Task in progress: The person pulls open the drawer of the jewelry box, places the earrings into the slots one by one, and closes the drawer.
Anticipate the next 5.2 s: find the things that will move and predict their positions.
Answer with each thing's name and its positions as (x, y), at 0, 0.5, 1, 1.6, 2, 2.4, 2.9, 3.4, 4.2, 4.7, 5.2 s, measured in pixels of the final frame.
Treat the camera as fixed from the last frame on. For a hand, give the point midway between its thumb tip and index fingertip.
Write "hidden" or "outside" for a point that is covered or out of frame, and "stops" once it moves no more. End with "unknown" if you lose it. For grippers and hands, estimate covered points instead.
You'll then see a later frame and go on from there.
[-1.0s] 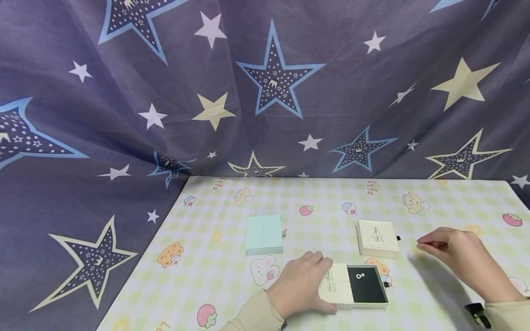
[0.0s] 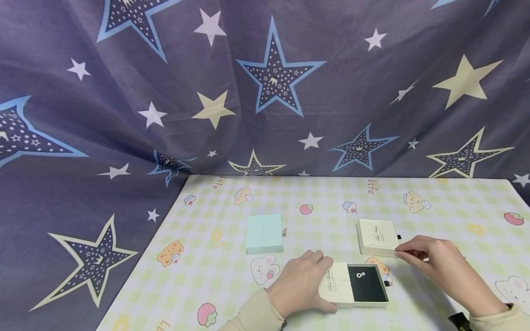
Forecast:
silver hoop earring: (394, 255) (387, 260) (374, 274) (364, 288) (362, 291) (362, 289) (362, 289) (362, 289) (362, 289) (362, 289) hidden
right hand: (388, 252) (380, 259) (368, 275) (355, 290) (354, 293) (354, 286) (367, 269) (377, 271) (375, 281) (368, 282) (356, 283)

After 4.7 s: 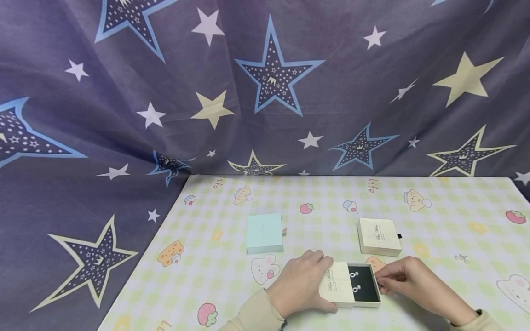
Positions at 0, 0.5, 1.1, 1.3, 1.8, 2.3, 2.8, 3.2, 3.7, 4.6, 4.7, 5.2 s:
cream jewelry box with drawer: (348, 284) (341, 283) (336, 283) (336, 283) (335, 283) (335, 283) (335, 282) (334, 266) (329, 243) (327, 238) stops
left hand: (326, 285) (326, 285) (327, 284) (327, 284) (327, 285) (327, 285) (327, 284) (325, 266) (321, 242) (320, 237) (320, 237) (306, 234)
right hand: (368, 281) (356, 282) (342, 282) (341, 282) (343, 268) (334, 280) (332, 283) (331, 268) (327, 247) (327, 238) (327, 237) (316, 232)

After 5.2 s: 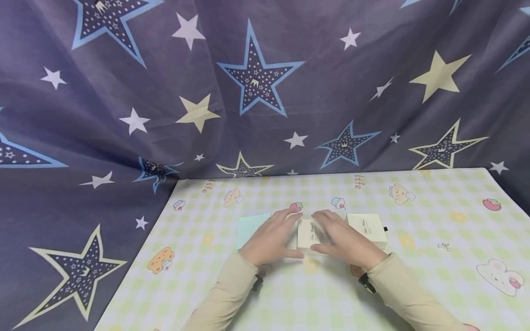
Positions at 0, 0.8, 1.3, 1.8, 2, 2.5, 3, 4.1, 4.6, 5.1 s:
mint green jewelry box with drawer: (252, 231) (252, 231) (257, 232) (257, 232) (257, 232) (263, 230) (275, 240) (308, 269) (314, 262) (315, 270)
left hand: (295, 232) (254, 230) (251, 232) (250, 233) (250, 232) (254, 230) (267, 241) (299, 267) (305, 263) (306, 271)
right hand: (304, 229) (269, 233) (262, 235) (263, 236) (264, 235) (271, 234) (286, 245) (316, 280) (322, 272) (325, 272)

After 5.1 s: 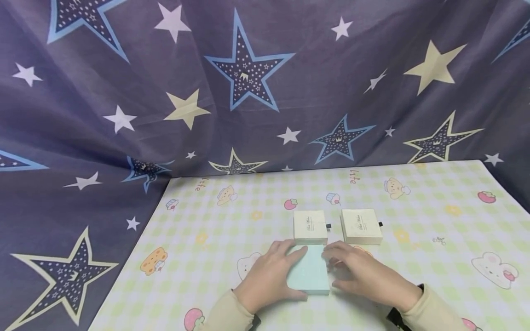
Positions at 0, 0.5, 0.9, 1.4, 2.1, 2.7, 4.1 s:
mint green jewelry box with drawer: (308, 269) (309, 269) (309, 269) (308, 270) (317, 270) (323, 270) (326, 269)
right hand: (319, 270) (318, 265) (320, 268) (324, 270) (340, 269) (353, 269) (359, 267)

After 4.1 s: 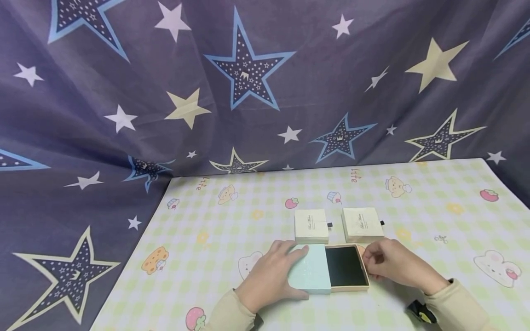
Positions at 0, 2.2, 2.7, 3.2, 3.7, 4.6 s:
small stud earring: (437, 238) hidden (427, 232) (417, 234) (397, 238) (357, 254)
right hand: (360, 266) (428, 234) (421, 230) (409, 232) (388, 237) (350, 254)

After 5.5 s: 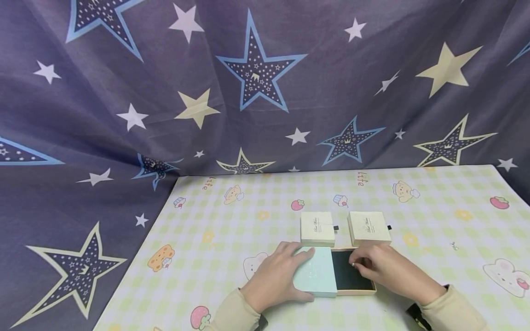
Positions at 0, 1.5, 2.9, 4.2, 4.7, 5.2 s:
small stud earring: (454, 246) (454, 246) hidden (443, 241) (434, 237) (411, 238)
right hand: (344, 264) (353, 260) (427, 241) (438, 241) (428, 237) (403, 236)

